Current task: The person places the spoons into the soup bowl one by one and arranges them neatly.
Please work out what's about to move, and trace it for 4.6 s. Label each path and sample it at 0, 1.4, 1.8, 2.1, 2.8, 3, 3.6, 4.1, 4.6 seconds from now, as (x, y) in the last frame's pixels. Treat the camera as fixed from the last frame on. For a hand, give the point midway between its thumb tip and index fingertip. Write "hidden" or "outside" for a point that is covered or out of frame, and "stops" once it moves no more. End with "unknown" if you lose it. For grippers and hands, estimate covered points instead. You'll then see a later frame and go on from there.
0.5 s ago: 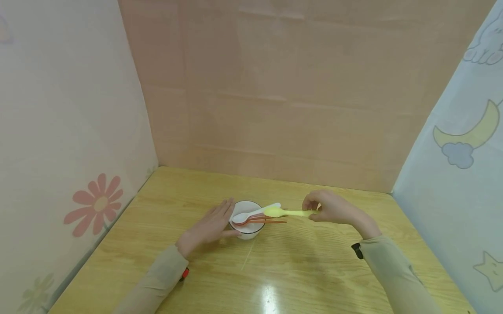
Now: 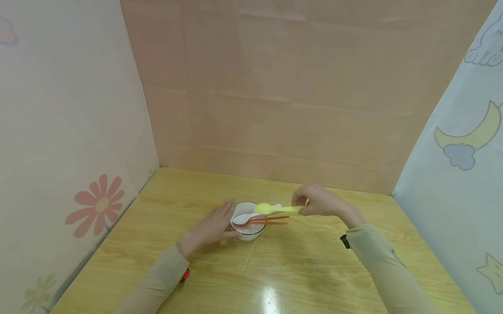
yellow plastic spoon: (279, 209) (261, 209) (260, 210) (259, 213) (256, 215) stops
right hand: (303, 212) (284, 208) (282, 207) (281, 208) (277, 210) stops

